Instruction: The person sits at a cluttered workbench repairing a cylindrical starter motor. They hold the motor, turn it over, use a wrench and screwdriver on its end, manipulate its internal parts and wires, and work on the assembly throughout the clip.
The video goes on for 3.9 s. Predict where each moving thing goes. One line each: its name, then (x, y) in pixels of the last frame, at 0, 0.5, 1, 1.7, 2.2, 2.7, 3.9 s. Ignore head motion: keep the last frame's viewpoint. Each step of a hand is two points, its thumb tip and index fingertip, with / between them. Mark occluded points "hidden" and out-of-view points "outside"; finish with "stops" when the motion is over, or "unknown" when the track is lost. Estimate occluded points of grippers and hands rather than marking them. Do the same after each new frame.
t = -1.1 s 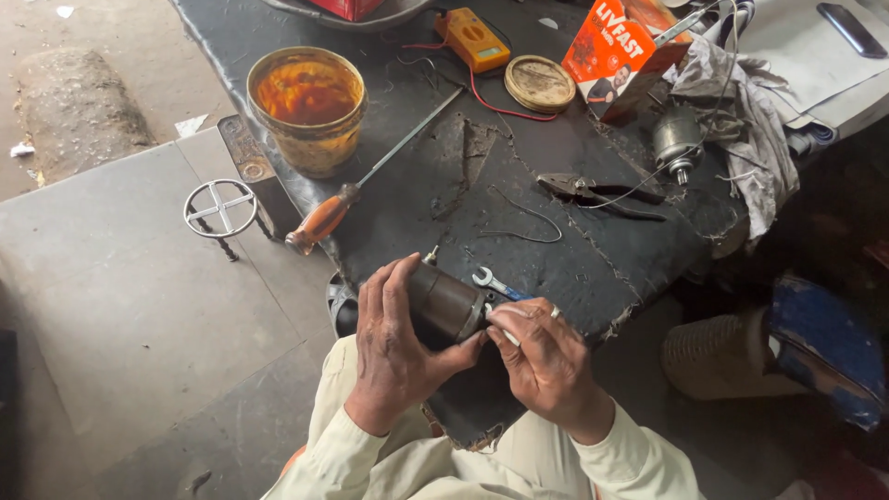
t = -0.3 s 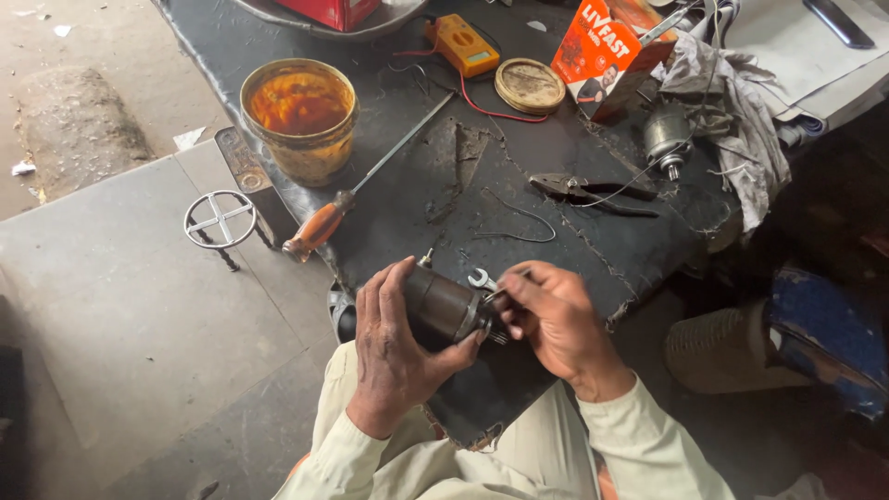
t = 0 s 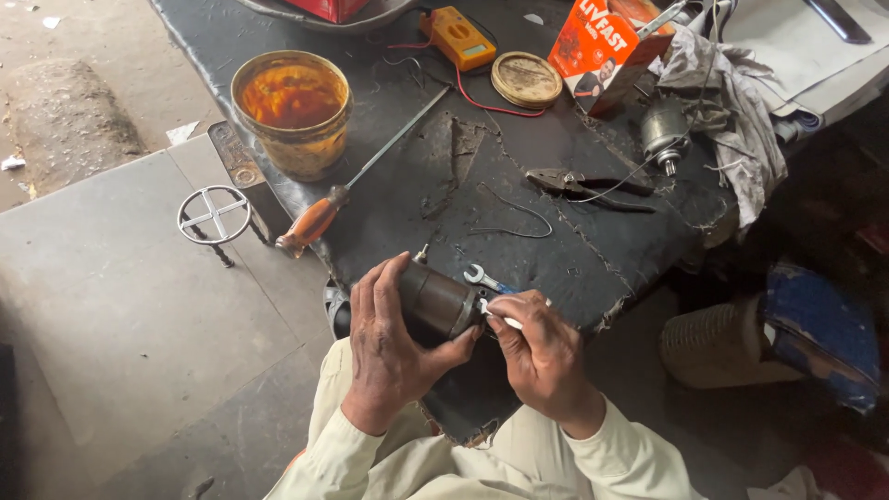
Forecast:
dark cylindrical starter motor: (439, 301) (440, 301) (441, 301) (441, 299) (442, 299) (437, 298) (415, 268)
small silver wrench: (504, 318) (507, 300) (511, 308) (508, 307) (496, 288) (502, 316) (519, 295)
left hand: (469, 333)/(403, 254) (471, 335)/(404, 254) (471, 335)/(404, 254) (474, 336)/(403, 253) (472, 335)/(408, 254) (470, 333)/(404, 252) (435, 271)/(389, 233)
right hand: (491, 319)/(497, 305) (496, 303)/(493, 298) (500, 309)/(506, 295) (498, 306)/(500, 297) (498, 276)/(493, 291) (491, 315)/(496, 302) (528, 286)/(522, 273)

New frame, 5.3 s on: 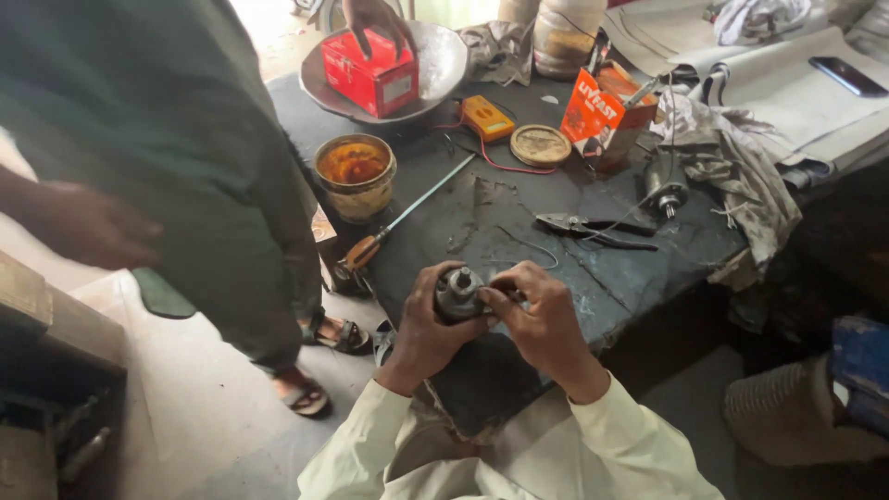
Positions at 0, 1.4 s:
dark cylindrical starter motor: (460, 296) (460, 316)
small silver wrench: (506, 296) (522, 322)
left hand: (490, 319)/(459, 262) (467, 360)/(459, 281)
right hand: (486, 294)/(491, 283) (518, 326)/(515, 316)

